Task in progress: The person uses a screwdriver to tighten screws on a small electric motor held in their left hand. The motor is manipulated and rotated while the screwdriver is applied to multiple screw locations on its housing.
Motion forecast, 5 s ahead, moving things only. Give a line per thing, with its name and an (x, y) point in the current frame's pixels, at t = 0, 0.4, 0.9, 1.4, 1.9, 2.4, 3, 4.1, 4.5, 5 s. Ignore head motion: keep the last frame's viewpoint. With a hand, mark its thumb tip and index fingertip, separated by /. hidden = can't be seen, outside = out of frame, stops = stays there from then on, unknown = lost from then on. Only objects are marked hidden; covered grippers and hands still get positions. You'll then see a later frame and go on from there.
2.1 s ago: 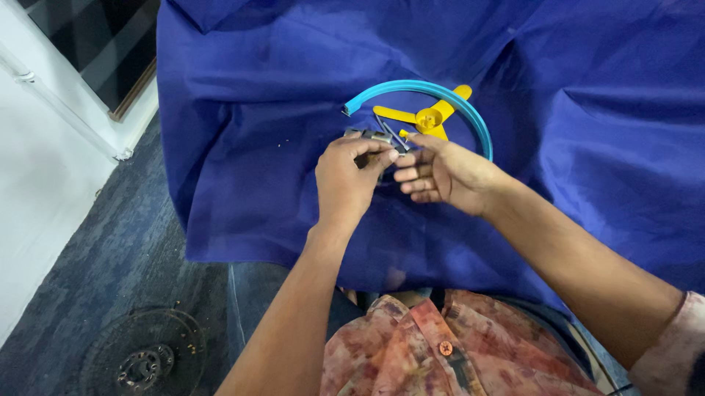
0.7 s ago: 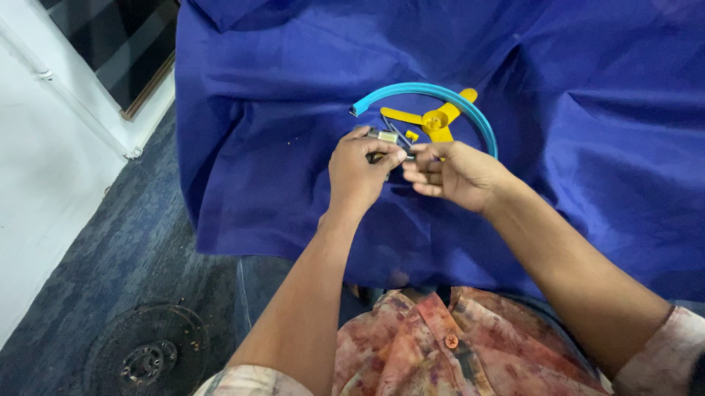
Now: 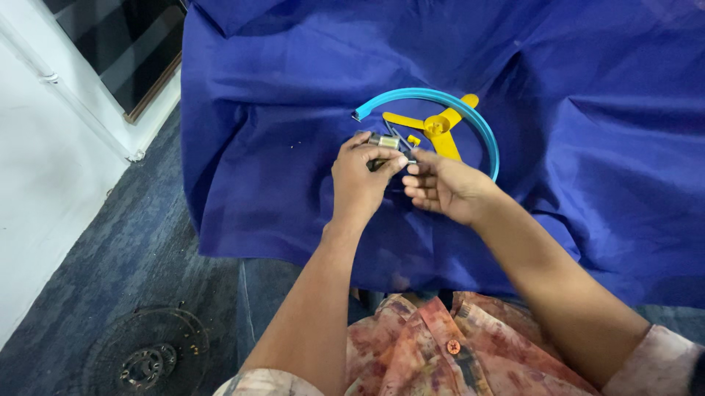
right hand: (416, 152)/(413, 168) (423, 148)/(415, 156) (417, 152)/(408, 156) (421, 153)/(412, 153) (422, 152)/(415, 158) (423, 154)/(415, 157) (426, 153)/(416, 160) (421, 156)/(413, 166) (425, 151)/(413, 152) (420, 160)/(411, 158)

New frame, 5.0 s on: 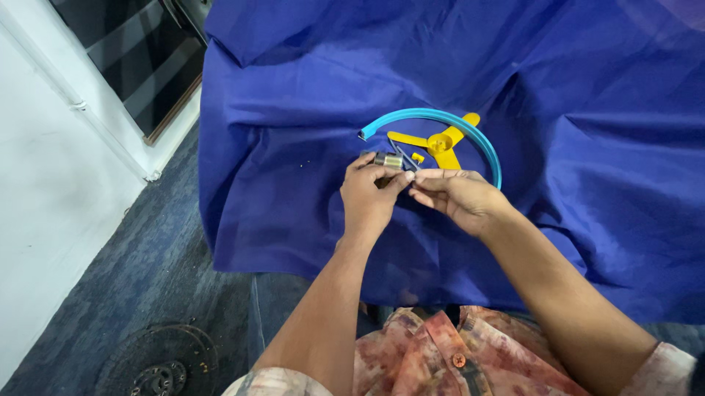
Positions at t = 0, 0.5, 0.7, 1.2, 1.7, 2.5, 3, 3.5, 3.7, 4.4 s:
left hand: (410, 176)/(401, 173) (409, 176)/(400, 174) (406, 170)/(399, 172) (398, 155)/(395, 167) (404, 162)/(397, 169) (398, 163)/(390, 168) (399, 161)/(389, 162) (398, 162)/(387, 161) (398, 161)/(388, 164) (361, 144)/(368, 160)
right hand: (424, 178)/(415, 176) (421, 177)/(414, 181) (421, 173)/(412, 172) (418, 158)/(410, 152) (420, 160)/(413, 165) (413, 163)/(407, 169) (408, 160)/(402, 173) (411, 158)/(402, 176) (412, 164)/(405, 170) (421, 160)/(415, 163)

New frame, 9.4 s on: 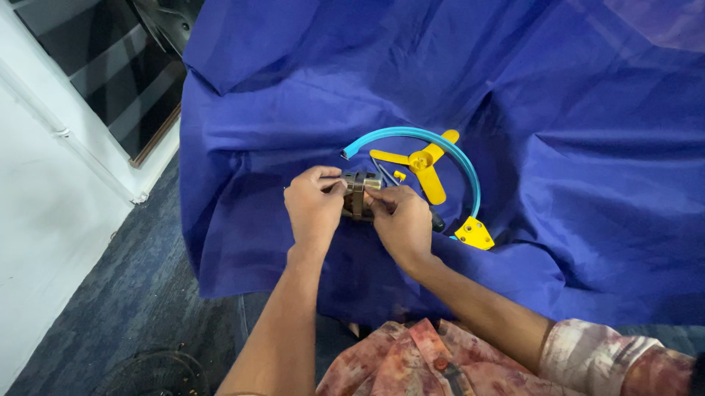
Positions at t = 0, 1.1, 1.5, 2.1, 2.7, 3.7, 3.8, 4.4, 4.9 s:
left hand: (342, 182)/(337, 171) (342, 178)/(328, 170) (345, 187)/(330, 173) (339, 182)/(330, 177) (346, 184)/(335, 172) (355, 185)/(343, 178) (361, 189)/(342, 176) (371, 194)/(347, 181) (354, 189)/(346, 178)
right hand: (369, 199)/(370, 188) (371, 199)/(371, 187) (370, 199)/(370, 188) (370, 199)/(371, 189) (371, 198)/(373, 189) (376, 202)/(371, 187) (374, 199)/(373, 187) (381, 201)/(374, 184) (420, 203)/(426, 193)

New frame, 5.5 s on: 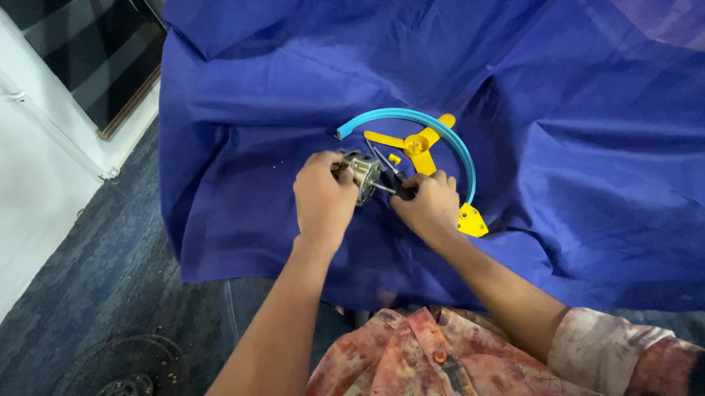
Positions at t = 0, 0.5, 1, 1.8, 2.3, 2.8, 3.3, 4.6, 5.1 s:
black-handled flathead screwdriver: (393, 179) (393, 179) (411, 155) (423, 147) (424, 157) (392, 183) stops
black-handled screwdriver: (403, 177) (403, 177) (403, 177) (403, 177) (403, 177) (409, 179) (428, 136) (428, 131) (421, 149)
left hand: (346, 168)/(341, 158) (367, 179)/(345, 158) (362, 174)/(342, 159) (359, 167)/(337, 155) stops
right hand: (396, 200)/(408, 185) (396, 200)/(408, 193) (424, 162)/(421, 175) (442, 164)/(433, 164) (432, 165)/(436, 167) (410, 201)/(421, 192) (435, 157)/(432, 163) (423, 181)/(419, 169) (425, 175)/(432, 185)

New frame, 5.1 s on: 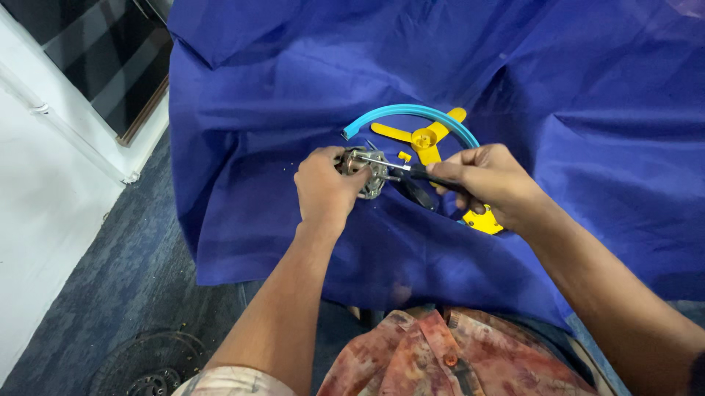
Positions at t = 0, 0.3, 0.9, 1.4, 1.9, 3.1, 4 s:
black-handled screwdriver: (419, 172) (421, 169) (431, 155) (424, 158) (423, 159) (420, 151) (424, 153)
right hand: (437, 172)/(444, 182) (439, 181)/(439, 173) (457, 150)/(470, 154) (452, 141)/(466, 150) (449, 150)/(466, 154) (447, 146)/(470, 130) (462, 126)/(476, 134)

